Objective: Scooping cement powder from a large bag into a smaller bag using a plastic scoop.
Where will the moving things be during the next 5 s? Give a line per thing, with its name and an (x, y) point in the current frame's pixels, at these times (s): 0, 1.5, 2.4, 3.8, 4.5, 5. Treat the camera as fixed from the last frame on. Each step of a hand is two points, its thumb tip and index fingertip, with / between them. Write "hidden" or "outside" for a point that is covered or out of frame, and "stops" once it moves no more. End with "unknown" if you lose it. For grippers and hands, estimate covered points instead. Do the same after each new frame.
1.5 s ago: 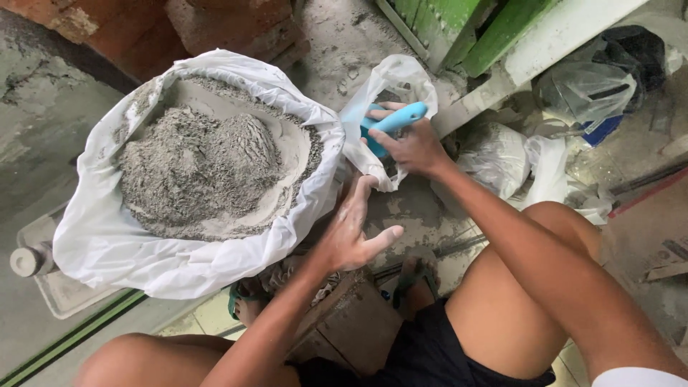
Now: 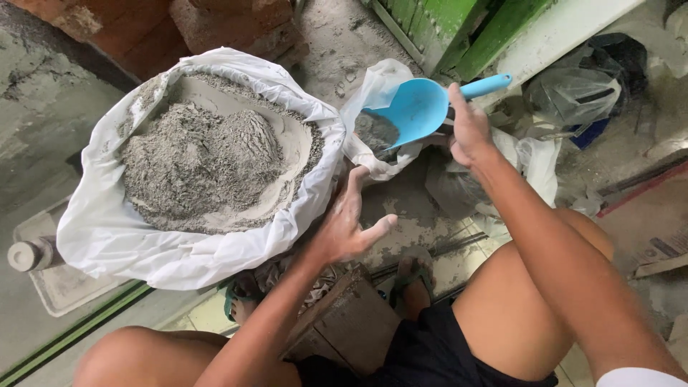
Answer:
blue plastic scoop: (421, 108) (341, 102) (328, 110) (219, 162) (227, 206) (222, 206)
small translucent plastic bag: (381, 118) (318, 174) stops
left hand: (396, 219)/(381, 174) (55, 232)/(20, 212) (93, 222)/(99, 207) (90, 218)/(116, 227) (85, 220)/(114, 235) (87, 220)/(117, 227)
right hand: (457, 85)/(448, 98) (383, 97)/(379, 64) (370, 101)/(350, 65) (259, 180)/(214, 191) (276, 231)/(219, 247) (274, 232)/(216, 250)

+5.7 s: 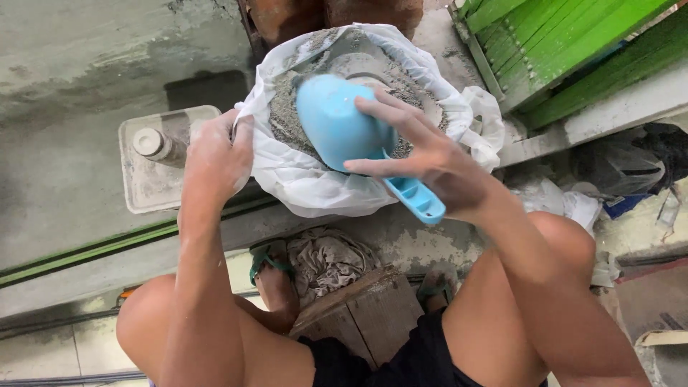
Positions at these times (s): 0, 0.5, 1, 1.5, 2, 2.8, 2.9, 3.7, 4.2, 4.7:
blue plastic scoop: (357, 134) (432, 69) (400, 86) (401, 103) (358, 105) (337, 129) (337, 129) (395, 92) (381, 125) (405, 73)
left hand: (245, 116)/(254, 140) (245, 114)/(258, 132) (245, 115)/(260, 129) (243, 115)/(244, 150) (241, 120)/(257, 131) (240, 122)/(259, 129) (240, 125)/(258, 131) (236, 122)/(258, 135) (236, 120)/(255, 140) (245, 115)/(229, 100)
right hand: (376, 174)/(350, 172) (508, 78)/(485, 58) (501, 113)/(478, 105) (462, 154)/(454, 126) (420, 146)/(410, 125) (407, 166)/(396, 144) (409, 166)/(397, 142) (470, 152)/(456, 124) (452, 164)/(439, 143) (467, 133)/(455, 108)

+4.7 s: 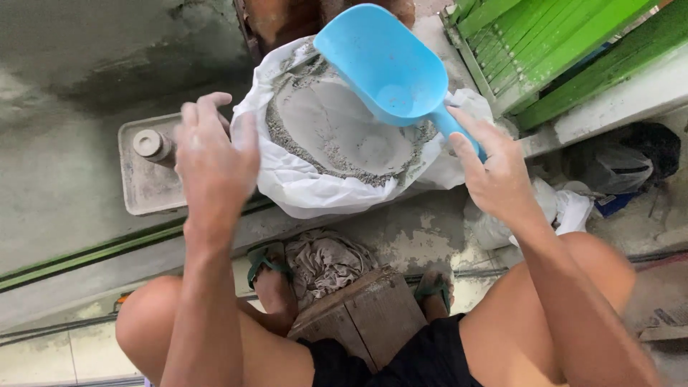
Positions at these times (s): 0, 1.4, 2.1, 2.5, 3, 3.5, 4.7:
blue plastic scoop: (396, 75) (439, 55) (438, 40) (407, 15) outside (402, 9) outside
large white plastic bag of cement: (344, 125) (337, 133) (342, 135) (340, 129) (339, 119) (348, 129) (324, 117)
left hand: (242, 117)/(227, 103) (317, 212)/(298, 197) (261, 182)/(264, 161) (222, 132)/(273, 134) (231, 114)/(232, 85) (273, 177)/(263, 159) (194, 84)/(219, 110)
right hand: (456, 131)/(444, 107) (458, 107)/(458, 115) (453, 97)/(457, 114) (432, 76)/(421, 69) (427, 45)/(422, 47) (434, 53)/(434, 65) (424, 53)/(416, 41)

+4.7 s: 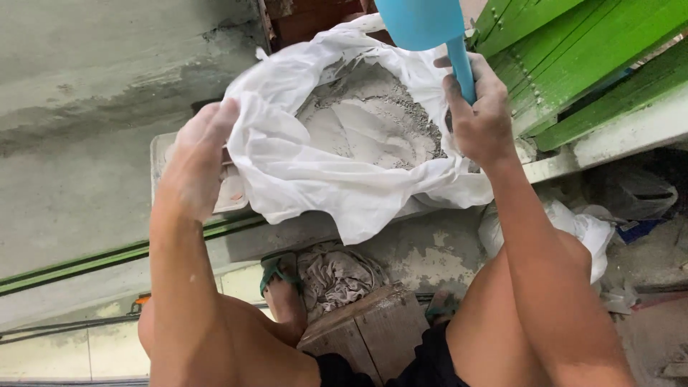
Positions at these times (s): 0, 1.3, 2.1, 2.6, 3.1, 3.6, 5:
blue plastic scoop: (430, 24) (454, 35) (421, 142) (425, 110) (394, 124) (403, 109) (537, 186)
large white plastic bag of cement: (346, 134) (330, 128) (322, 131) (320, 131) (314, 122) (321, 120) (319, 128)
small translucent plastic bag: (469, 181) (469, 181) (469, 181) (469, 181) (469, 181) (469, 181) (493, 155)
left hand: (230, 103)/(249, 125) (225, 151)/(234, 138) (231, 173)/(238, 130) (212, 164)/(228, 120) (197, 159)/(212, 122) (201, 155)/(218, 121) (484, 194)/(474, 192)
right hand: (446, 77)/(438, 65) (476, 81)/(475, 79) (478, 164)/(472, 153) (494, 152)/(495, 121) (460, 151)/(447, 144) (466, 142)/(457, 133) (573, 202)/(567, 189)

